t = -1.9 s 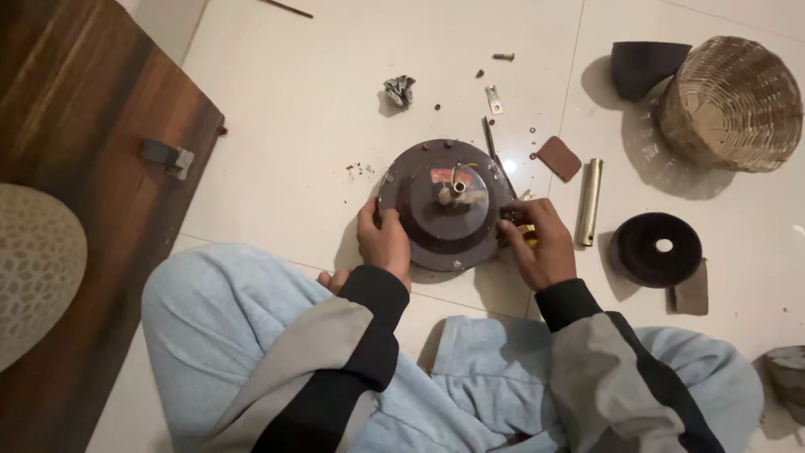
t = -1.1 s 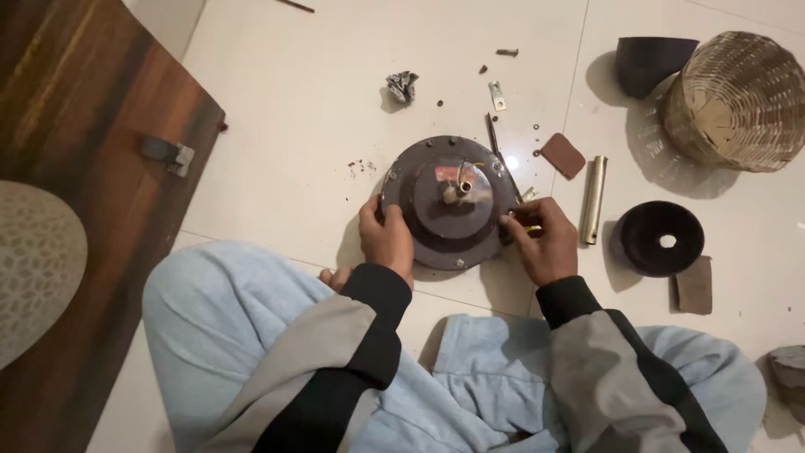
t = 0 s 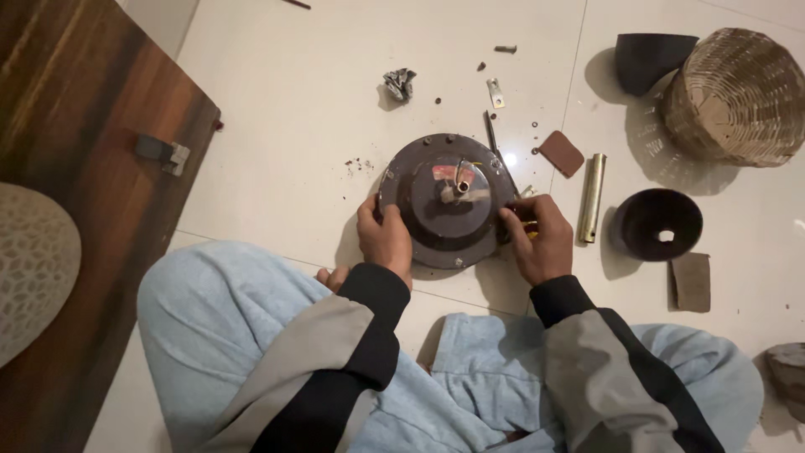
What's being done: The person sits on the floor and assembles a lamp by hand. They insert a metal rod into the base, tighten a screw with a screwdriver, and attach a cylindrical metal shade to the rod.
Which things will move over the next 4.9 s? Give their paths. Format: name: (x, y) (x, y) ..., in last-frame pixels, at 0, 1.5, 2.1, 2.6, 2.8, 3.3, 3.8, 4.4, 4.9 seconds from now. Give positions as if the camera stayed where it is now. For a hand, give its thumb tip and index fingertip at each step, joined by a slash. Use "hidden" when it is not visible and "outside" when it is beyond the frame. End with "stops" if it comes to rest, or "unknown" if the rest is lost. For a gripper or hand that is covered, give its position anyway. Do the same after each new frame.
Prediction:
right hand: (506, 212)/(517, 206) (508, 212)/(516, 209) (506, 213)/(514, 210) (507, 212)/(519, 214) (509, 211)/(518, 212) (506, 214)/(517, 210) (507, 212)/(514, 211) (525, 204)/(532, 201) (545, 221)/(546, 204)

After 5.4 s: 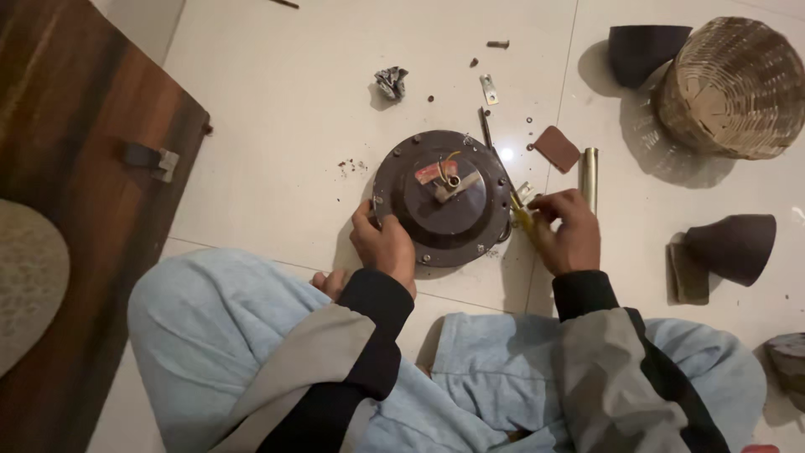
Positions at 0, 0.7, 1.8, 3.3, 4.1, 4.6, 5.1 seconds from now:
round brown motor housing: (441, 199) (437, 200) (405, 205) (409, 204) (411, 205) (413, 206) (460, 225)
brass metal tube: (590, 182) (590, 182) (590, 185) (591, 176) (587, 187) (588, 182) (578, 171)
yellow-handled screwdriver: (521, 215) (527, 200) (534, 230) stops
left hand: (386, 218)/(374, 202) (381, 214)/(358, 196) (344, 213)/(332, 198) (348, 204)/(341, 182) (351, 202)/(343, 178) (353, 199)/(345, 175) (415, 210)/(400, 185)
right hand: (532, 213)/(532, 205) (542, 220)/(547, 209) (567, 216)/(567, 206) (554, 198)/(562, 190) (579, 207)/(599, 190) (579, 192)/(600, 176) (519, 200)/(523, 183)

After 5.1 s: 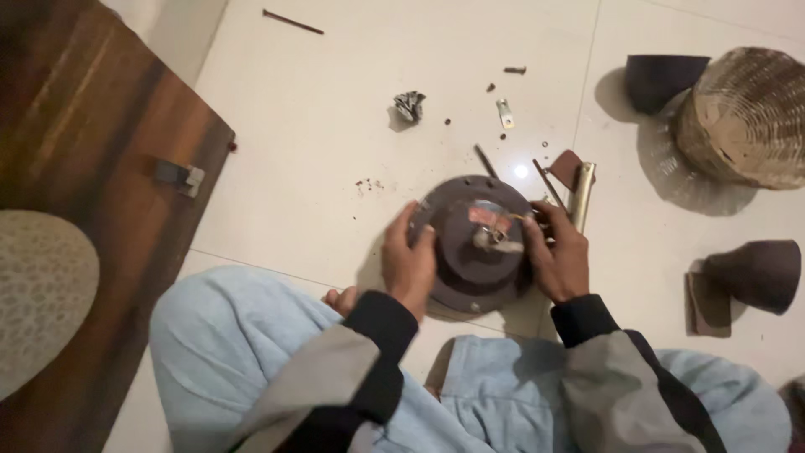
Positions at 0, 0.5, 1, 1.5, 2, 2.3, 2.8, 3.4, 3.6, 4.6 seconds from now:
round brown motor housing: (473, 244) (585, 243) (471, 193) (429, 231) (462, 236) (464, 241) (454, 240) (440, 233) stops
brass metal tube: (582, 199) (582, 199) (582, 199) (582, 199) (582, 199) (585, 205) (589, 213) (631, 245) (600, 244) hidden
left hand: (428, 228)/(414, 203) (523, 263)/(519, 208) (392, 169)/(389, 148) (373, 187)/(378, 181) (430, 211)/(410, 197) (438, 222)/(421, 206) (423, 221)/(407, 208) (409, 215)/(397, 203) stops
right hand: (532, 221)/(537, 204) (637, 200)/(632, 193) (542, 220)/(554, 177) (488, 244)/(492, 209) (532, 191)/(524, 180) (445, 120)/(454, 79) (545, 175)/(576, 140) (620, 193)/(623, 179) (589, 195)/(595, 186) (569, 194)/(574, 186)

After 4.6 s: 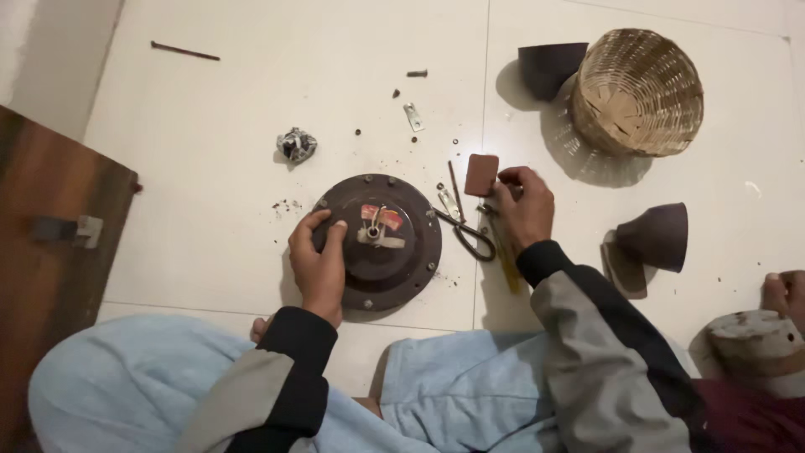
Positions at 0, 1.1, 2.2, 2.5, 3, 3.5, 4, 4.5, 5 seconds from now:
brass metal tube: hidden hidden (515, 227) (515, 227) (511, 213) (511, 209) (505, 188) (484, 198) (460, 231)
small flat metal bracket: (449, 205) hidden (548, 189) (539, 223) hidden hidden hidden hidden hidden
left hand: (340, 226)/(330, 215) (345, 225)/(333, 215) (343, 219)/(335, 210) (338, 216)/(330, 207) (337, 220)/(319, 205) (348, 219)/(336, 203) (378, 217)/(371, 203) (400, 237)/(394, 220) (442, 275)/(429, 240)
right hand: (497, 184)/(502, 176) (454, 209)/(456, 188) (551, 195)/(562, 165) (533, 203)/(537, 190) (502, 215)/(513, 196) (505, 203)/(498, 196) (493, 183)/(495, 174) (479, 190)/(469, 185) (469, 223)/(455, 220)

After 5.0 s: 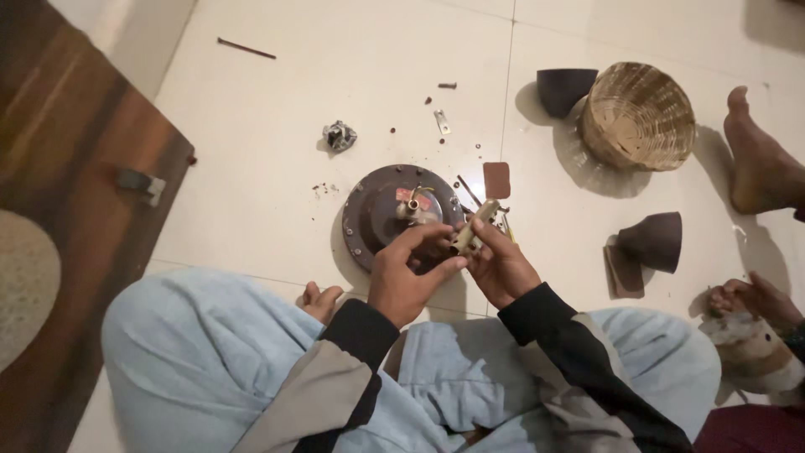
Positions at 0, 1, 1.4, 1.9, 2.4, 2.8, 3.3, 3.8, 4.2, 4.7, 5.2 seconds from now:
brass metal tube: (475, 226) (460, 174) (448, 179) (458, 179) (463, 160) (470, 146) (469, 163) (471, 164) (470, 166) (463, 175) (458, 175)
left hand: (458, 263)/(448, 230) (427, 230)/(410, 193) (432, 216)/(421, 190) (441, 211)/(427, 190) (435, 207)/(428, 175) (445, 203)/(435, 175) (449, 203)/(436, 172) (455, 202)/(440, 177) (453, 206)/(439, 180) (447, 211)/(435, 185) (442, 213)/(434, 188)
right hand: (482, 222)/(469, 220) (442, 176)/(454, 165) (432, 188)/(445, 181) (453, 190)/(453, 173) (457, 174)/(458, 157) (459, 160)/(465, 147) (459, 174)/(472, 163) (462, 176)/(476, 168) (459, 176)/(474, 170) (454, 190)/(463, 171) (450, 192)/(462, 178)

